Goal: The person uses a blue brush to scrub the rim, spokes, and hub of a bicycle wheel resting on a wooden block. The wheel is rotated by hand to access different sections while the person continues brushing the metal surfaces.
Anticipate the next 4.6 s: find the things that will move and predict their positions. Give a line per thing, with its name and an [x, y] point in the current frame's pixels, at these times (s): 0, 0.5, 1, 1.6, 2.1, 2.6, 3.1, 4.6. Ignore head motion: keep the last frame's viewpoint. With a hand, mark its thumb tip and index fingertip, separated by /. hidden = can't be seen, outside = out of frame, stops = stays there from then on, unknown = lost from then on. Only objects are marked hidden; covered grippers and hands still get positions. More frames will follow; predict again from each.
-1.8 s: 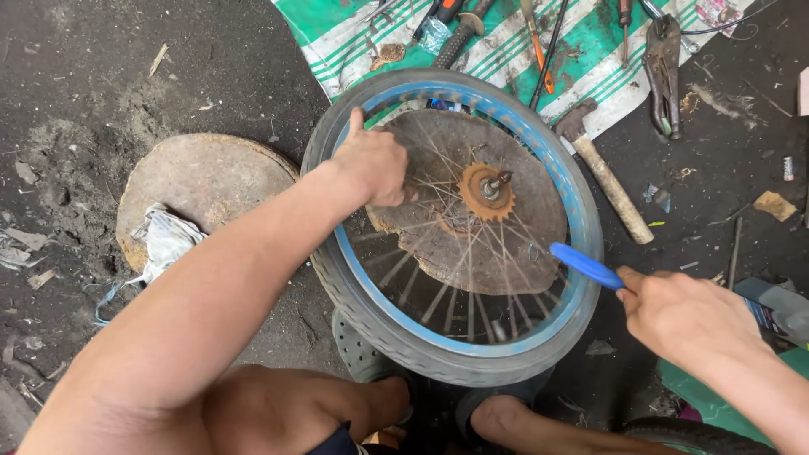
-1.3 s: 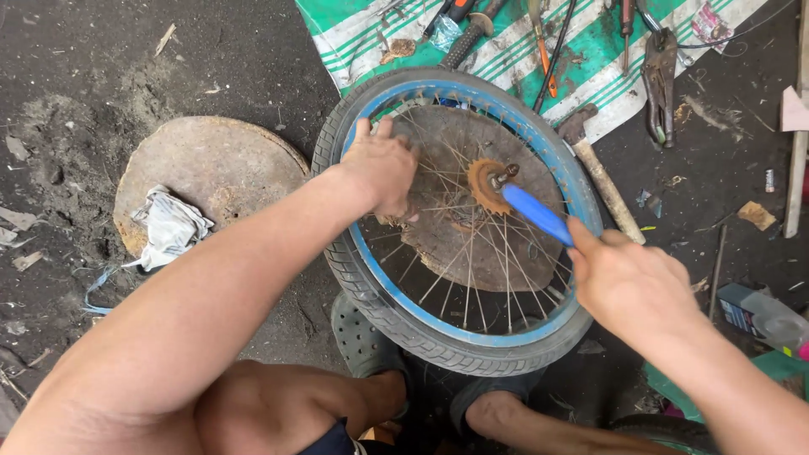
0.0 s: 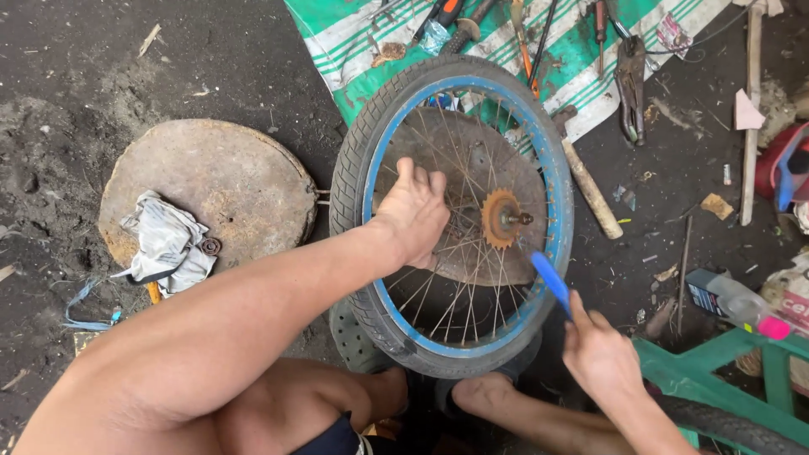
blue brush: [555, 284] [548, 282] [533, 279] [494, 247] [495, 239] [503, 217] [520, 224] [534, 229]
left hand: [438, 261]/[411, 214] [438, 265]/[412, 214] [439, 265]/[414, 215] [428, 262]/[415, 210] [427, 262]/[418, 209] [422, 246]/[407, 200] [424, 247]/[406, 201] [469, 258]/[441, 223]
right hand: [571, 328]/[576, 291] [558, 323]/[563, 294] [549, 321]/[550, 285] [511, 289]/[509, 256] [512, 278]/[510, 249] [519, 255]/[516, 224] [537, 259]/[534, 225] [554, 265]/[548, 232]

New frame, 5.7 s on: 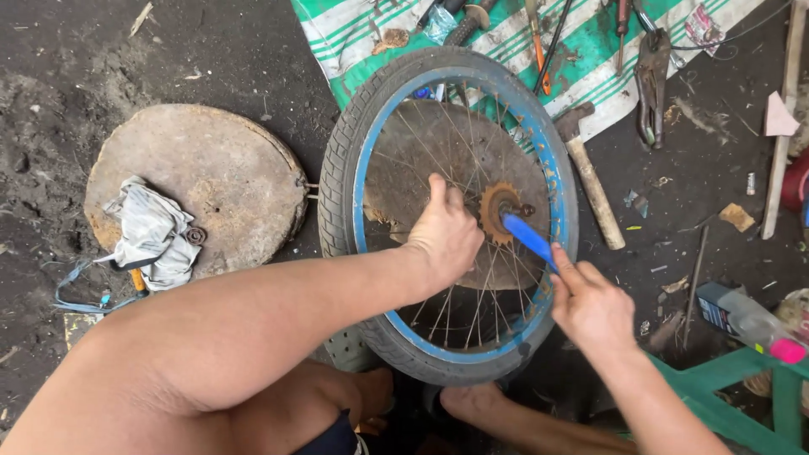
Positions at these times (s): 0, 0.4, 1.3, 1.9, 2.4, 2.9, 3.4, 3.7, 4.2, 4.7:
blue brush: [536, 245] [589, 271] [538, 171] [551, 159] [543, 160] [493, 185] [541, 168] [497, 193] [534, 139] [492, 169]
left hand: [466, 255]/[439, 241] [462, 246]/[449, 232] [468, 279]/[436, 226] [469, 279]/[444, 213] [459, 281]/[420, 232] [447, 301]/[437, 209] [442, 285]/[427, 206] [420, 294]/[395, 240] [399, 282]/[394, 236] [404, 271]/[403, 233]
right hand: [556, 278]/[556, 245] [609, 305]/[604, 270] [542, 164]/[548, 148] [555, 152]/[571, 143] [554, 156]/[569, 157] [494, 172]/[508, 168] [545, 164]/[566, 152] [503, 188]/[519, 174] [535, 135]/[576, 109] [506, 161]/[532, 165]

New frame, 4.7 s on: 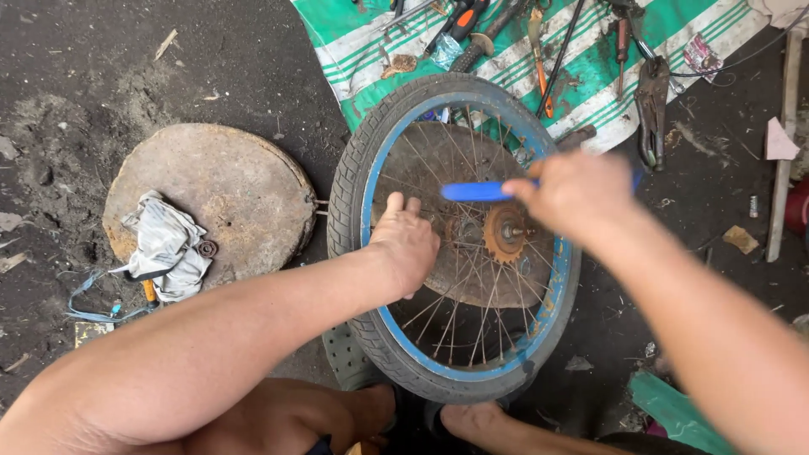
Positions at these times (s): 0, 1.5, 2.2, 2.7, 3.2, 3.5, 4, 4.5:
blue brush: [496, 191] [578, 269] [531, 221] [537, 227] [559, 286] [528, 226] [506, 310] [526, 314]
left hand: [409, 288]/[408, 250] [415, 231]/[404, 227] [416, 234]/[400, 223] [429, 255]/[413, 240] [421, 259]/[412, 247] [422, 263]/[411, 252] [405, 285]/[393, 289] [399, 287]/[389, 296]
right hand: [510, 183]/[535, 187] [599, 294]/[603, 279] [538, 250]/[534, 239] [556, 260]/[549, 242] [578, 322]/[572, 302] [544, 259]/[538, 237] [489, 349]/[507, 323] [516, 333]/[530, 306]

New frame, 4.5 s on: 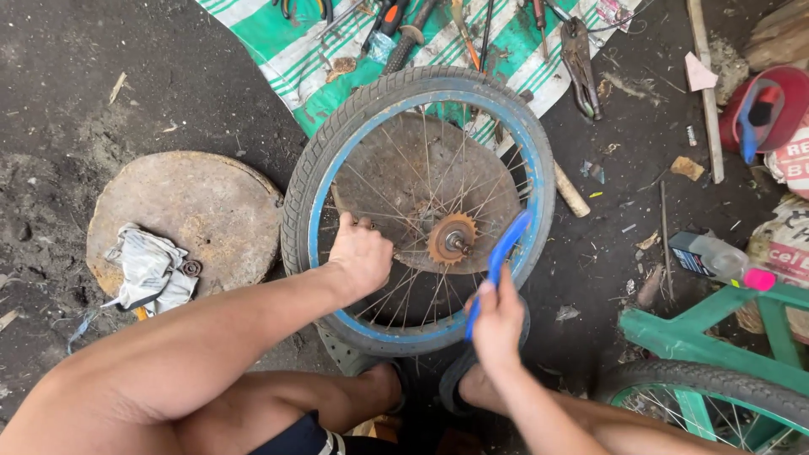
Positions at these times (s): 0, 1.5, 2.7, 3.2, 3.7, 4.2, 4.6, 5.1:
bicycle wheel with blue rim: [420, 212] [436, 221] [421, 204] stops
blue brush: [496, 265] [605, 273] [485, 288] [488, 276] [496, 289] [525, 303] [540, 283] [513, 295]
left hand: [374, 263]/[367, 274] [404, 239]/[385, 204] [399, 206]/[404, 171] [389, 192]/[399, 174] [394, 191]/[402, 171] [387, 220]/[415, 195] [385, 258]/[412, 207] [392, 212]/[424, 172]
right hand: [489, 283]/[499, 258] [645, 295]/[616, 260] [502, 329]/[492, 300] [509, 318]/[502, 282] [520, 328]/[509, 294] [548, 339]/[536, 307] [547, 323]/[556, 286] [527, 329]/[525, 294]

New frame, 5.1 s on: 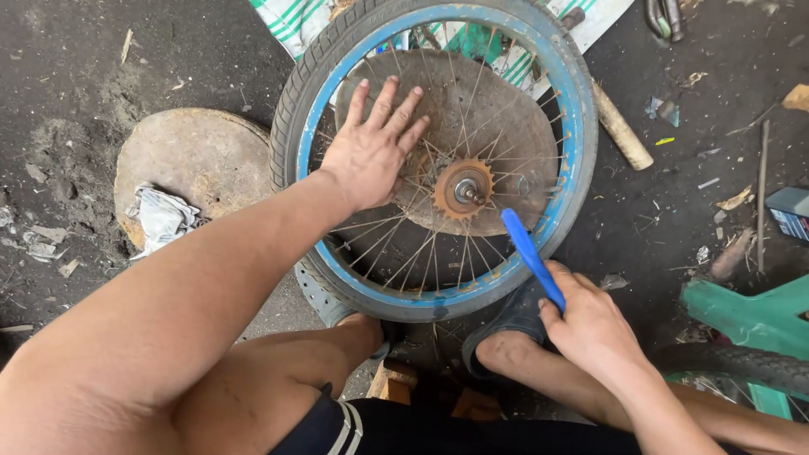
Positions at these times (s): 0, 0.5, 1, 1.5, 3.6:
bicycle wheel with blue rim: [434, 154] [435, 151] [437, 152] [435, 153] [439, 174]
blue brush: [533, 260] [524, 264] [525, 263] [526, 263] [577, 238]
left hand: [392, 165]/[429, 117] [381, 188]/[420, 140] [392, 206]/[439, 145] [405, 216]/[435, 151] outside
right hand: [545, 300]/[549, 260] [536, 306]/[536, 267] [539, 306]/[543, 265] [539, 306]/[545, 265] [608, 270]/[599, 237]

